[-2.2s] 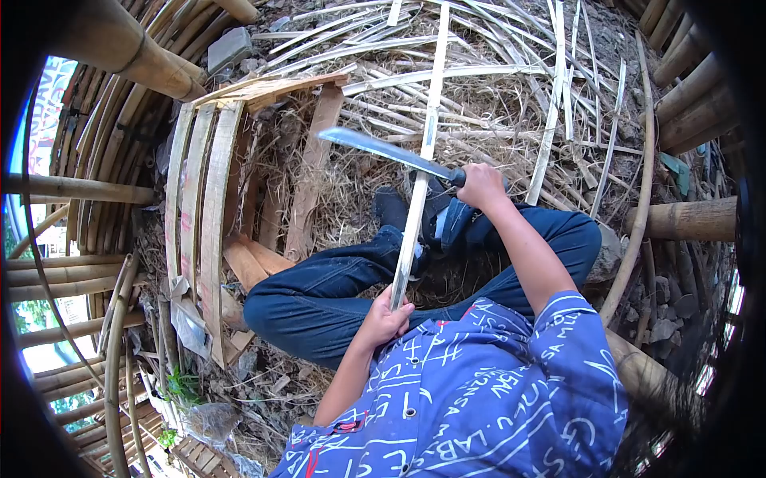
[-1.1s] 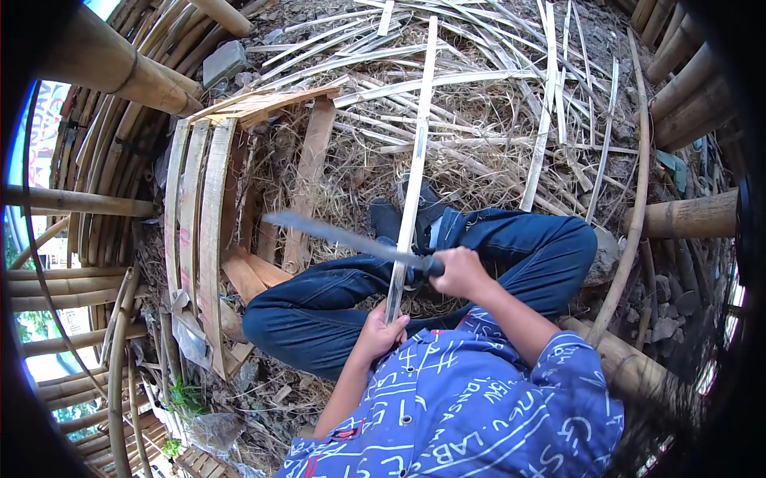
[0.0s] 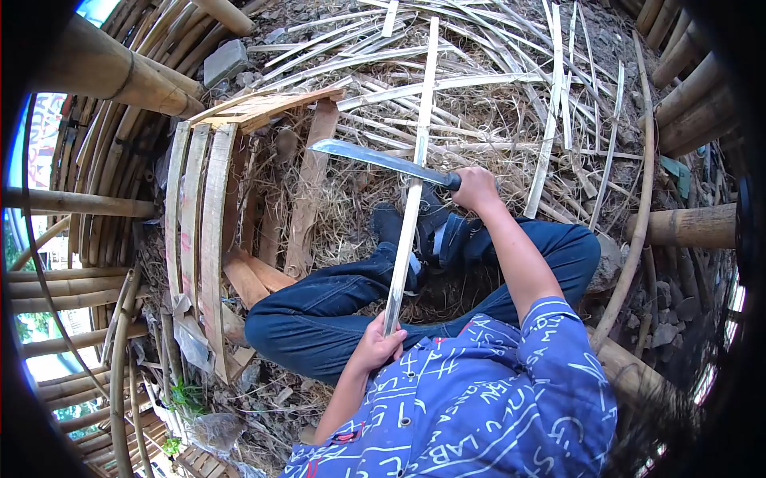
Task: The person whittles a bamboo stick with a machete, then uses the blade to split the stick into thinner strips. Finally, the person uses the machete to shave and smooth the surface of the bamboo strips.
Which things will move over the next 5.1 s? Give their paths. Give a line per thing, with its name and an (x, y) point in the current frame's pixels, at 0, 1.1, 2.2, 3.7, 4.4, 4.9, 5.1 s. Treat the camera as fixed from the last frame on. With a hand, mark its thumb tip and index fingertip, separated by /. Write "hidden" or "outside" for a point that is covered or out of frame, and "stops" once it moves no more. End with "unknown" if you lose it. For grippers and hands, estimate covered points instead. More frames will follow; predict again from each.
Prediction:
machete with dark handle: (397, 165) (371, 267) (407, 136) (416, 123) (365, 300) (398, 172) (398, 162)
long pale bamboo strip: (416, 177) (419, 178) (416, 181) (419, 183) (418, 188) stops
right hand: (456, 188)/(456, 179) (441, 279)/(442, 270) (462, 176)/(463, 170) (468, 161)/(471, 157) (433, 304)/(433, 293) (458, 196)/(460, 187) (454, 183)/(456, 174)

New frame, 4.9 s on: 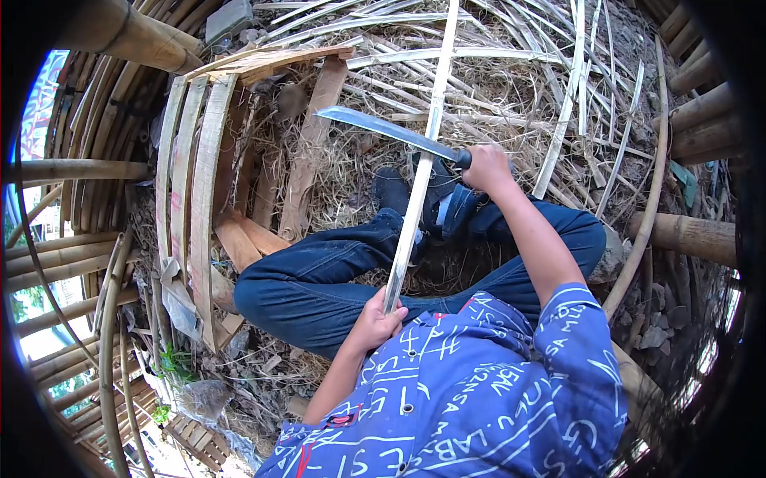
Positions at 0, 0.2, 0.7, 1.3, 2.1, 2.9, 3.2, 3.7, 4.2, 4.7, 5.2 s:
machete with dark handle: (407, 136) (407, 126) (417, 96) (398, 156) (457, 78) (575, 75) (557, 90) (547, 156) (566, 159) (518, 182) (391, 246)
long pale bamboo strip: (426, 158) (426, 155) (430, 145) (429, 145) (423, 165) (371, 237) (385, 222) (396, 229) (455, 131) (488, 160) (493, 165)
left hand: (407, 307)/(399, 302) (406, 306)/(397, 300) (404, 317)/(397, 310) (404, 312)/(395, 306) (368, 349)/(361, 340) (271, 438)/(273, 415) (303, 405)/(287, 404) (282, 423)/(273, 428) (379, 291)/(365, 294) (432, 283)/(450, 271) (457, 305)/(446, 295)
right hand: (469, 167)/(471, 158) (465, 153)/(468, 144) (471, 124)/(476, 118) (462, 180)/(463, 173) (496, 106)/(502, 103) (596, 119)/(603, 121) (561, 151)/(560, 156) (517, 197)/(523, 203) (523, 242)/(531, 242) (497, 274)/(506, 273) (461, 302)/(466, 289)

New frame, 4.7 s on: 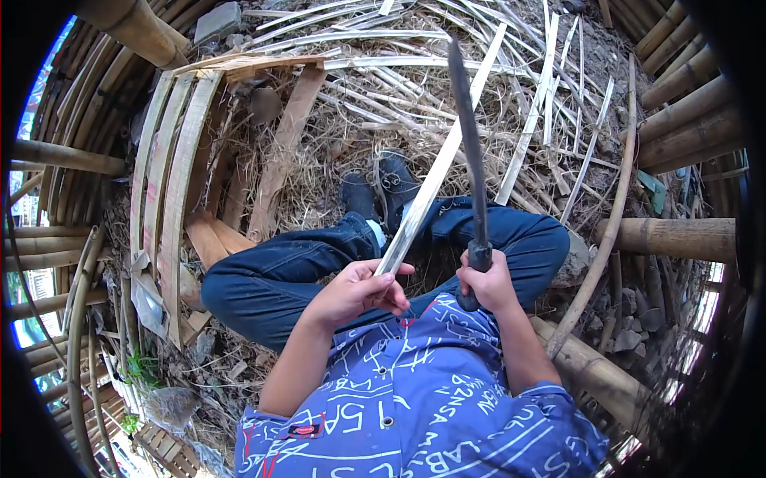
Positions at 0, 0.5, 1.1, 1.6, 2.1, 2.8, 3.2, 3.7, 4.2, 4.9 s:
machete with dark handle: (476, 179) (354, 239) (400, 175) (416, 148) (463, 135) (335, 274) (385, 183) (464, 129) (347, 266) (369, 211)
long pale bamboo strip: (446, 155) (451, 161) (443, 177) (426, 183) (411, 179) (432, 189) (428, 188) (428, 188) (437, 186) (427, 188)
left hand: (392, 270)/(410, 262) (417, 294)/(407, 286) (404, 298)/(396, 303) (385, 307)/(376, 313) (342, 333)/(338, 336) (388, 326)/(382, 327) (383, 326)/(376, 328) (375, 329)/(370, 332) (393, 311)/(389, 312) (382, 311)/(379, 310)
right hand: (457, 268)/(466, 266) (422, 294)/(427, 282) (463, 228)/(468, 226) (466, 194)/(470, 191) (486, 193)/(489, 192) (414, 300)/(421, 288) (453, 225)/(458, 218) (484, 181)/(488, 181) (423, 302)/(432, 291) (446, 238)/(452, 232)

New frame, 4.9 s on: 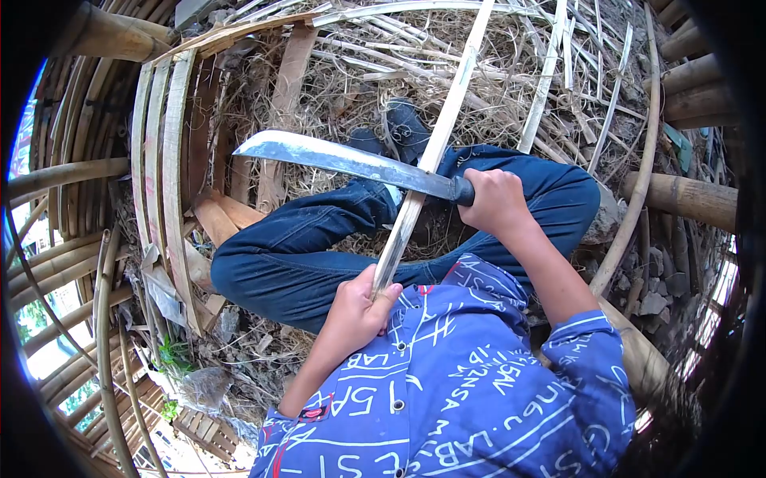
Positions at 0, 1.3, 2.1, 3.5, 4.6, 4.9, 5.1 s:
machete with dark handle: (377, 168) (430, 92) (351, 239) (400, 168) (375, 251) (381, 250) (383, 247)
long pale bamboo strip: (439, 139) (448, 147) (439, 140) (451, 160) (437, 165) stops
left hand: (397, 283)/(394, 281) (402, 305)/(398, 303) (384, 290)/(378, 299) (411, 302)/(407, 307) (394, 290)/(396, 298) stops
right hand: (466, 194)/(472, 187) (497, 145)/(503, 138) (441, 263)/(443, 251) (480, 220)/(484, 213) (466, 266)/(472, 255) (470, 262)/(479, 253) (475, 259)/(485, 252)

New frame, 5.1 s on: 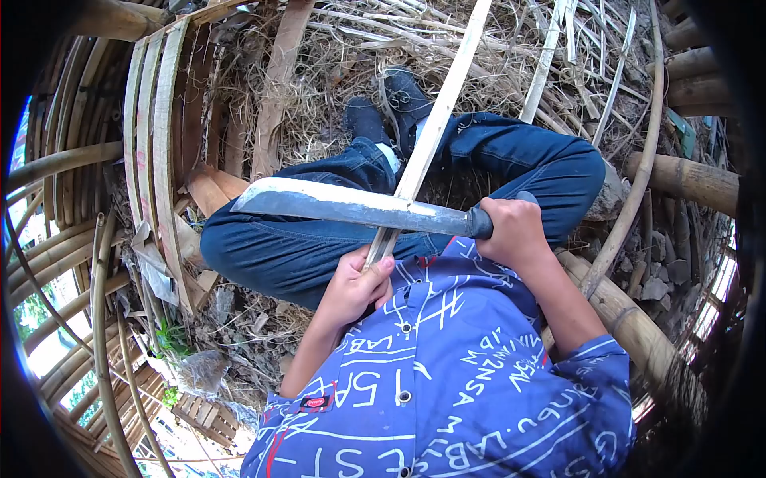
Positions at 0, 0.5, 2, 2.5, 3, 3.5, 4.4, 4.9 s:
machete with dark handle: (381, 212) (400, 201) (541, 92) (324, 209) (364, 161) (523, 69) (364, 108) (327, 176)
long pale bamboo strip: (436, 123) (421, 125) (379, 116) (418, 119) (411, 127) (361, 135) (405, 60) (427, 63)
left hand: (391, 254)/(393, 265) (373, 248)/(377, 260) (328, 245)/(330, 253) (390, 257)/(384, 255) (381, 267)/(373, 271) (304, 290)/(303, 291) (377, 209)/(375, 212) (402, 223)/(401, 215)
right hand: (478, 225)/(489, 217) (493, 218)/(501, 209) (565, 166)/(568, 164) (414, 252)/(418, 237) (461, 185)/(466, 175) (555, 121)/(559, 118) (460, 189)/(466, 181) (420, 206)/(426, 193)

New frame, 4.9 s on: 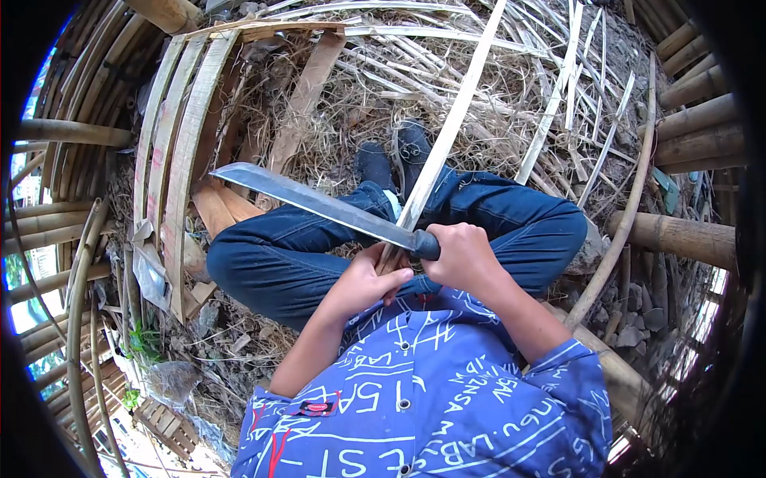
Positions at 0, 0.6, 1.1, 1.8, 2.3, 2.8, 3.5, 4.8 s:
machete with dark handle: (347, 215) (358, 221) (408, 156) (393, 143) (363, 206) (487, 91) (368, 218) (350, 210)
long pale bamboo strip: (450, 129) (452, 140) (448, 152) (451, 145) (447, 161) (456, 152) (451, 146) (444, 145)
left hand: (411, 265)/(409, 258) (403, 268)/(397, 274) (403, 279)/(396, 283) (393, 267)/(383, 275) (400, 277)/(393, 279) (395, 281)/(389, 295) (396, 261)/(391, 282) (386, 252)/(381, 262)
right hand: (426, 252)/(431, 242) (440, 261)/(444, 251) (476, 205)/(481, 200) (472, 228)/(471, 219) (448, 245)/(455, 235) (515, 157)/(519, 158) (458, 247)/(464, 236) (437, 252)/(441, 241)

